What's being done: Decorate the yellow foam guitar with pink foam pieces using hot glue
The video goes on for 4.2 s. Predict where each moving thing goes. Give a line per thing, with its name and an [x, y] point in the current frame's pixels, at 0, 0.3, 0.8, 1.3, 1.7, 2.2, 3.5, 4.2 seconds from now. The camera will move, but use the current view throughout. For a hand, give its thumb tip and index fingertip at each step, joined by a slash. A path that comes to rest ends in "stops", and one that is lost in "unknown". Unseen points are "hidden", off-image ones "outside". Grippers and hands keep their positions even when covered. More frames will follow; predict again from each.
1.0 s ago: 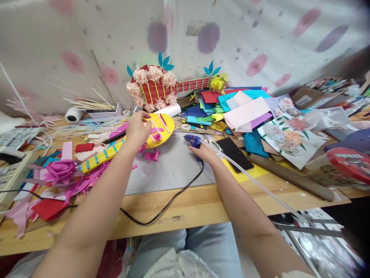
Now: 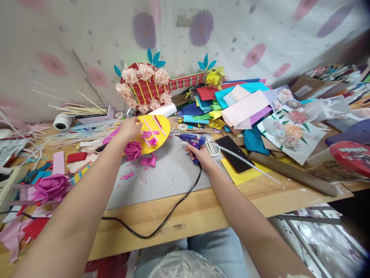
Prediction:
blue hot glue gun: [194, 141] [194, 141] [193, 141] [191, 141] [190, 141] [191, 144] [187, 150] [187, 150]
small pink foam piece: hidden hidden hidden hidden hidden [159, 157] [166, 164] [162, 163]
left hand: [140, 123]/[140, 123] [135, 127]/[135, 129] [142, 135]/[137, 130] [141, 134]/[138, 133] [142, 137]/[136, 131] [160, 158]/[149, 154] [171, 164]/[167, 165] [166, 163]/[162, 164]
right hand: [186, 144]/[187, 149] [186, 145]/[187, 148] [186, 145]/[189, 149] [186, 144]/[187, 141] [185, 144]/[187, 141] [189, 149]/[194, 143] [187, 155]/[189, 158] [211, 155]/[216, 159]

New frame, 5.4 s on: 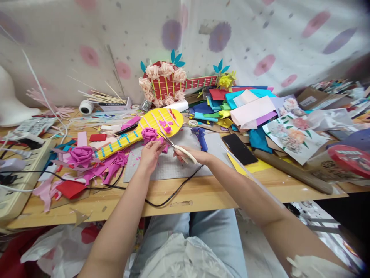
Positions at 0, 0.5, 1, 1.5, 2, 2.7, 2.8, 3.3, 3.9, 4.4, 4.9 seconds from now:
white-handled scissors: [178, 149] [177, 149] [179, 150] [180, 150] [178, 150] [182, 140] [182, 139] [178, 143] [182, 141] [183, 150] [175, 151]
small pink foam piece: [161, 141] [163, 142] [164, 143] [164, 143] [164, 144] [170, 149] [170, 149] [169, 150] [169, 147] [161, 144] [163, 144]
left hand: [163, 141]/[159, 145] [165, 140]/[160, 145] [165, 141]/[160, 144] [164, 142]/[160, 145] [165, 141]/[160, 145] [173, 150]/[169, 151] [174, 154]/[170, 154] [174, 155]/[170, 156] [174, 147]/[170, 149] [162, 141]/[161, 143] [164, 142]/[160, 145]
right hand: [174, 158]/[179, 156] [171, 154]/[177, 155] [174, 153]/[180, 156] [173, 156]/[179, 157] [171, 154]/[178, 157] [173, 149]/[179, 149] [171, 153]/[177, 147] [169, 156]/[176, 147] [167, 146]/[177, 144] [178, 160]/[185, 157] [169, 157]/[177, 157]

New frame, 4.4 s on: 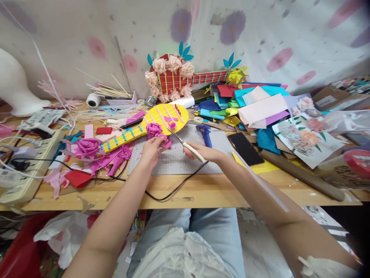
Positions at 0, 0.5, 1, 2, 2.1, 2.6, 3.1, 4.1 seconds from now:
white-handled scissors: [187, 146] [179, 146] [180, 147] [183, 148] [183, 148] [186, 149] [188, 150] [186, 139]
small pink foam piece: [165, 139] [167, 139] [167, 139] [169, 140] [169, 140] [170, 142] [169, 143] [177, 143]
left hand: [167, 137]/[165, 138] [168, 137]/[164, 140] [169, 137]/[165, 140] [169, 138]/[167, 140] [170, 139]/[167, 141] [170, 140]/[169, 142] [171, 142]/[169, 143] [177, 146]/[176, 143]
right hand: [182, 156]/[188, 153] [172, 153]/[180, 153] [174, 154]/[181, 153] [177, 152]/[183, 153] [177, 153]/[184, 153] [181, 156]/[187, 155] [183, 156]/[188, 156] [176, 143]/[178, 144]

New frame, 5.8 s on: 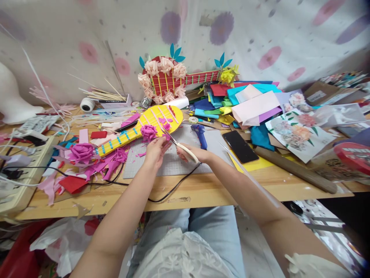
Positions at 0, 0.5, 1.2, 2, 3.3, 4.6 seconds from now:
white-handled scissors: [180, 146] [180, 145] [185, 148] [184, 149] [198, 150] [212, 132]
small pink foam piece: [166, 137] [166, 138] [166, 143] [168, 144] [167, 145] [170, 144]
left hand: [166, 137]/[165, 138] [166, 137]/[164, 139] [166, 141]/[164, 143] [169, 143]/[167, 144] [167, 144]/[163, 145] [171, 146]/[167, 144]
right hand: [175, 150]/[181, 154] [175, 150]/[182, 152] [179, 156]/[186, 156] [177, 157]/[184, 155] [192, 157]/[201, 157] [210, 137]/[209, 131]

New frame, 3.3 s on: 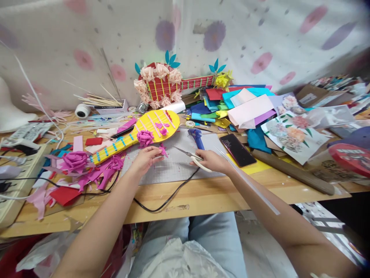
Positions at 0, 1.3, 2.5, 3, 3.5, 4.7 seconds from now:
blue hot glue gun: [196, 136] [196, 136] [200, 133] [206, 133] [204, 133] [205, 101]
white-handled scissors: [194, 158] [211, 140] [218, 140] stops
small pink foam piece: [164, 151] [167, 150] [142, 126] [135, 121] [135, 130] [133, 133]
left hand: [164, 151]/[160, 151] [168, 152]/[164, 150] [144, 125]/[138, 126] [135, 122]/[132, 122] [135, 132]/[132, 133] [132, 133]/[131, 133]
right hand: [189, 163]/[199, 162] [208, 142]/[206, 135] [194, 138]/[197, 140] [199, 136]/[200, 137] [199, 135]/[199, 138] [200, 99]/[198, 105]

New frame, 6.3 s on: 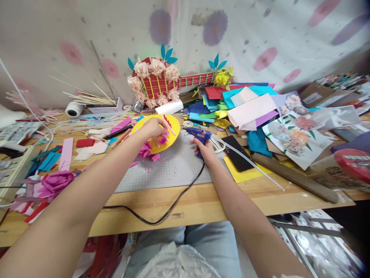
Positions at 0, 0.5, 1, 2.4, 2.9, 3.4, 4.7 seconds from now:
blue hot glue gun: [200, 137] [200, 137] [200, 136] [199, 140] hidden hidden [212, 141]
small pink foam piece: [166, 132] [159, 133] [158, 134] [205, 136] [246, 147] [209, 141] [188, 146]
left hand: [167, 135]/[167, 131] [158, 136]/[158, 134] [158, 135]/[154, 134] [205, 130]/[203, 132] [244, 141]/[242, 145] [208, 138]/[208, 139] [187, 144]/[186, 143]

